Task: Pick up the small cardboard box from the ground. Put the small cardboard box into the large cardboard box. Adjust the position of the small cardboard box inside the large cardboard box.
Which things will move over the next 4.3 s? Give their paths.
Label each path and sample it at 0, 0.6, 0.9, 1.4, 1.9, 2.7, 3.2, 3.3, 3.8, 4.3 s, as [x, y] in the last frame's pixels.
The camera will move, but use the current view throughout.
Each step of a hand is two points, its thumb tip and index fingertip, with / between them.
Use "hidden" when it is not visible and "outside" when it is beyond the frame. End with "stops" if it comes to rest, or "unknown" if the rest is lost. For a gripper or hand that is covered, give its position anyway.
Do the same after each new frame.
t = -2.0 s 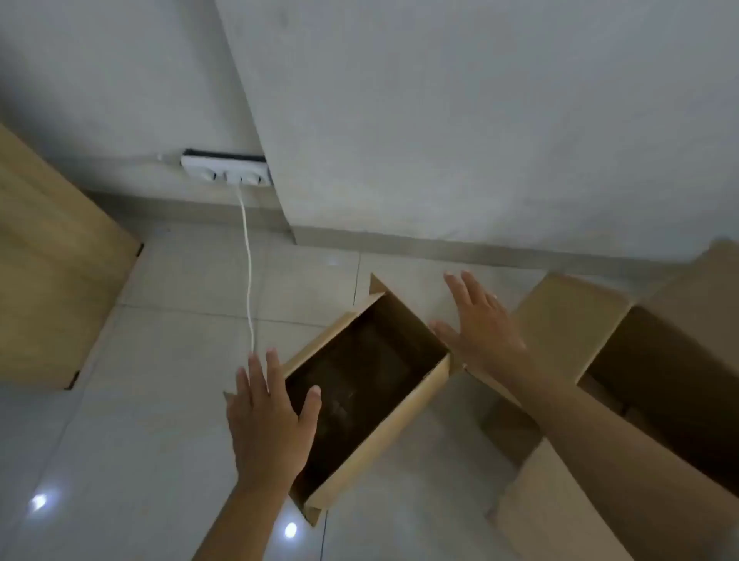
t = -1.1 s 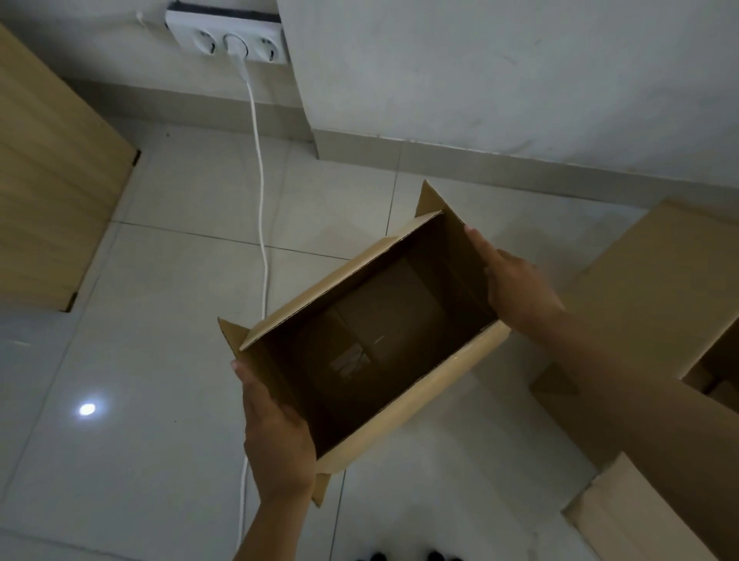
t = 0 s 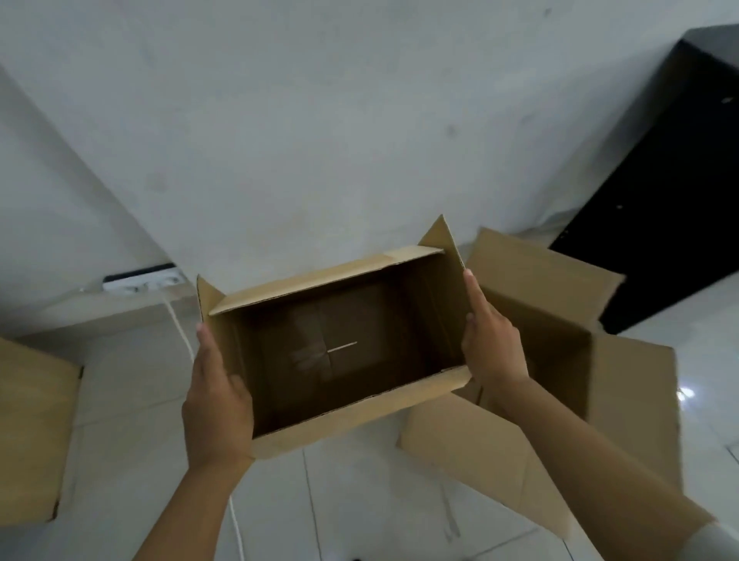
small cardboard box: [337, 341] [585, 359] [593, 347] [580, 345] [546, 364] [525, 374] [531, 375] [531, 375] [522, 379] [516, 372]
left hand: [230, 371]/[200, 320] [470, 333]/[470, 286] [485, 308]/[488, 271] [498, 306]/[504, 274] [479, 330]/[484, 303] [476, 372]/[471, 342] [505, 389]/[483, 357] [503, 384]/[485, 352] [494, 383]/[474, 346] [493, 388]/[472, 349]
right hand: [470, 320]/[471, 267] [684, 395]/[707, 349] [695, 383]/[712, 347] [663, 390]/[680, 362] [610, 405]/[627, 382] [579, 421]/[596, 400] [566, 408]/[583, 393] [563, 394]/[579, 374] [543, 372]/[562, 350] [543, 350]/[564, 326]

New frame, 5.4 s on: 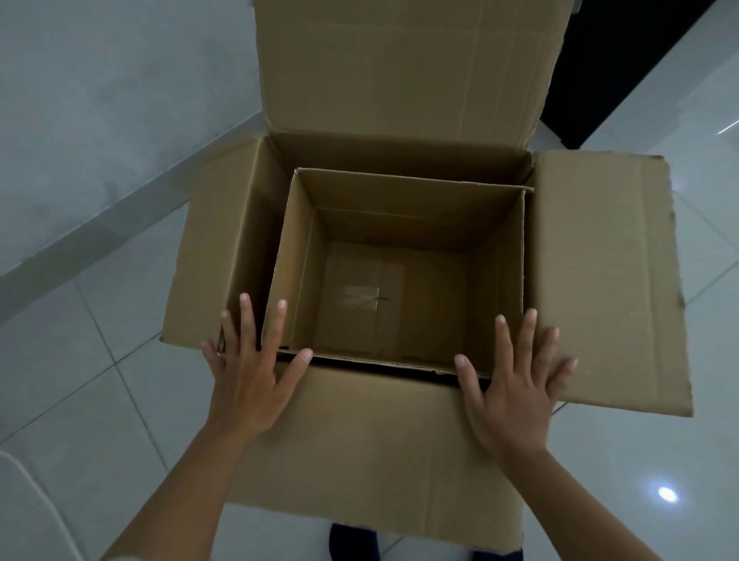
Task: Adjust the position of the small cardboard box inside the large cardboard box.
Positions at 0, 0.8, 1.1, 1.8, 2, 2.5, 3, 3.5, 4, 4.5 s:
small cardboard box: [402, 272] [386, 216] [385, 197] [398, 176] [412, 143] [447, 81] [445, 77] [426, 87] [424, 79] [428, 71]
large cardboard box: [387, 266] [370, 215] [369, 196] [383, 175] [398, 146] [433, 88] [434, 84] [415, 94] [412, 87] [416, 79]
left hand: [307, 353]/[274, 296] [344, 307]/[311, 273] [353, 280]/[324, 264] [369, 284]/[296, 231] [390, 245]/[313, 198] [432, 171]/[358, 134] [359, 44]/[305, 16] outside [284, 9]/outside [299, 64]/[255, 52]
right hand: [459, 353]/[498, 314] [476, 250]/[483, 223] [483, 212]/[483, 208] [478, 206]/[479, 195] [491, 174]/[488, 158] [534, 107]/[519, 68] [510, 83]/[505, 41] [478, 87]/[478, 65] [474, 79]/[476, 56] [490, 65]/[487, 32]

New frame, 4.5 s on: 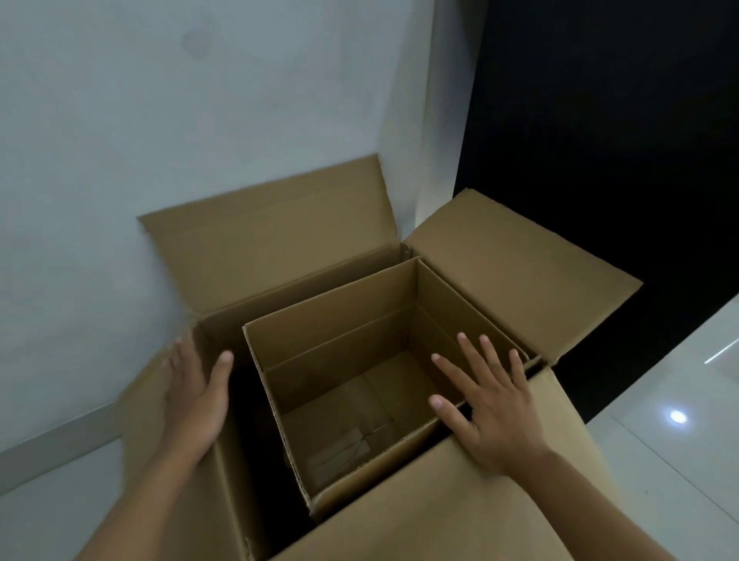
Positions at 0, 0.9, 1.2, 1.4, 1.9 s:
small cardboard box: [372, 376] [391, 336] [400, 317] stops
large cardboard box: [358, 382] [380, 347] [389, 330] stops
left hand: [224, 352]/[181, 334] [284, 342]/[239, 325] [301, 320]/[260, 303] [293, 335]/[255, 317] [296, 372]/[270, 341]
right hand: [439, 399]/[438, 343] [464, 351]/[463, 306] [468, 324]/[463, 285] [466, 325]/[464, 293] [469, 334]/[481, 314]

